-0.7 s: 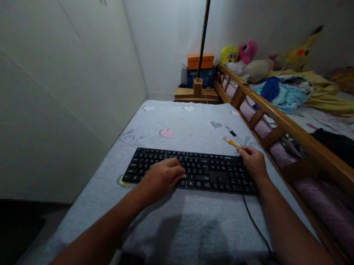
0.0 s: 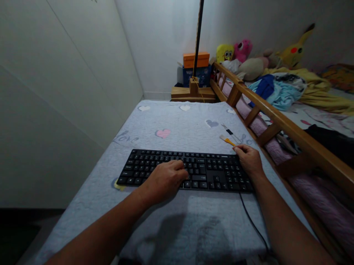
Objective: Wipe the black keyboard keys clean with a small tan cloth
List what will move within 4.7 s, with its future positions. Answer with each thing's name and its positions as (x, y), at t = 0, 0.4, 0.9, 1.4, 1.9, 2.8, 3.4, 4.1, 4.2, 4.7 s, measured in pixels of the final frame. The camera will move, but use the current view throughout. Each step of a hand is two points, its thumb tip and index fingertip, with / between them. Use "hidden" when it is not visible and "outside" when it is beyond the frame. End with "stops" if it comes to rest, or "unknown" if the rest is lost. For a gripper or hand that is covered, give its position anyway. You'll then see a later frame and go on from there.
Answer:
small tan cloth: (186, 175) (176, 177) (168, 177) (190, 176) hidden hidden hidden hidden hidden hidden
left hand: (183, 176)/(182, 181) (172, 175)/(174, 181) (165, 174)/(166, 181) (188, 175)/(187, 180) (204, 179)/(202, 182) (205, 177)/(204, 180) (188, 178)/(187, 181) (166, 175)/(166, 180) (163, 175)/(164, 180) (149, 175)/(153, 178)

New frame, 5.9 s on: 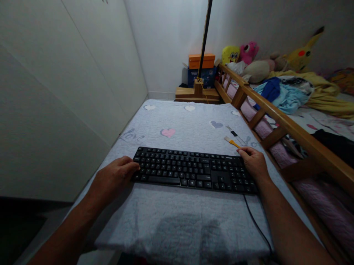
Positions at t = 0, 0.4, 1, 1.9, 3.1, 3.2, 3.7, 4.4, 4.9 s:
small tan cloth: (138, 169) (133, 168) (136, 169) (141, 164) (169, 166) (169, 166) (162, 165) (170, 168) (163, 169)
left hand: (137, 168)/(138, 170) (131, 168)/(133, 170) (135, 169)/(136, 171) (139, 164)/(140, 165) (168, 166)/(169, 168) (168, 166)/(169, 170) (160, 163)/(161, 167) (169, 167)/(171, 171) (160, 167)/(164, 171)

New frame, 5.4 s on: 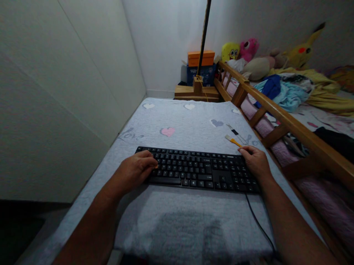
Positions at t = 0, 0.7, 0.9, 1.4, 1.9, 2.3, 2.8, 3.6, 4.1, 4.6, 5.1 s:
small tan cloth: (156, 166) (145, 164) (141, 163) (147, 163) (139, 164) (130, 164) (151, 157) (175, 162) (165, 162) (166, 161) (171, 162)
left hand: (152, 166)/(157, 169) (143, 166)/(145, 167) (139, 164)/(142, 165) (146, 164)/(148, 165) (138, 167)/(140, 167) (128, 165)/(129, 167) (148, 158)/(150, 159) (174, 162)/(175, 165) (161, 162)/(165, 165) (164, 159)/(166, 162) (166, 162)/(169, 165)

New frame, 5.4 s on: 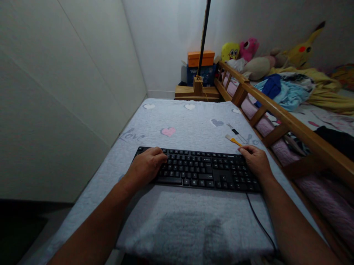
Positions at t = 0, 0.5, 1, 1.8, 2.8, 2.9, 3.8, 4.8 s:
small tan cloth: (166, 160) (158, 161) (148, 159) (137, 158) (146, 159) (142, 158) (174, 157) (168, 155)
left hand: (164, 160)/(166, 163) (154, 160)/(157, 163) (146, 161)/(148, 163) (135, 159)/(137, 160) (143, 161)/(146, 162) (140, 160)/(142, 161) (171, 156)/(175, 159) (167, 154)/(167, 159)

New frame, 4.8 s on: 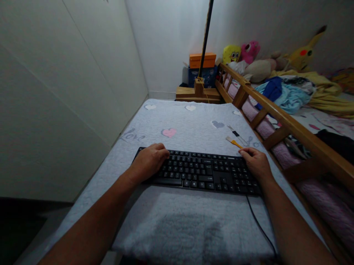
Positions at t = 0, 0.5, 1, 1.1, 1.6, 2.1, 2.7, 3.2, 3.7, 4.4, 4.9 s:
small tan cloth: (168, 156) (171, 156) (170, 157) (169, 157) (163, 156) (159, 154) (149, 153) (144, 153) (139, 152) (147, 153) (140, 152)
left hand: (167, 155)/(168, 160) (170, 155)/(170, 158) (168, 156)/(169, 160) (167, 155)/(167, 159) (162, 155)/(162, 159) (156, 154)/(157, 158) (148, 152)/(148, 155) (143, 152)/(144, 155) (138, 152)/(139, 154) (145, 151)/(147, 154) (139, 152)/(140, 154)

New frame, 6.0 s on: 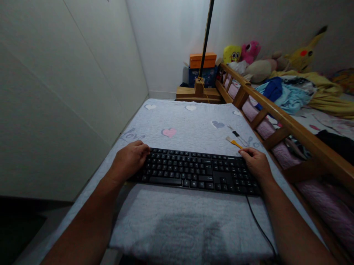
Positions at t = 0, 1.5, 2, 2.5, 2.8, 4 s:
small tan cloth: (149, 152) (153, 153) (148, 152) (153, 151) (160, 154) (145, 151)
left hand: (147, 152)/(148, 154) (152, 153)/(153, 156) (146, 151)/(148, 154) (152, 150)/(153, 152) (158, 154)/(160, 157) (143, 150)/(144, 151)

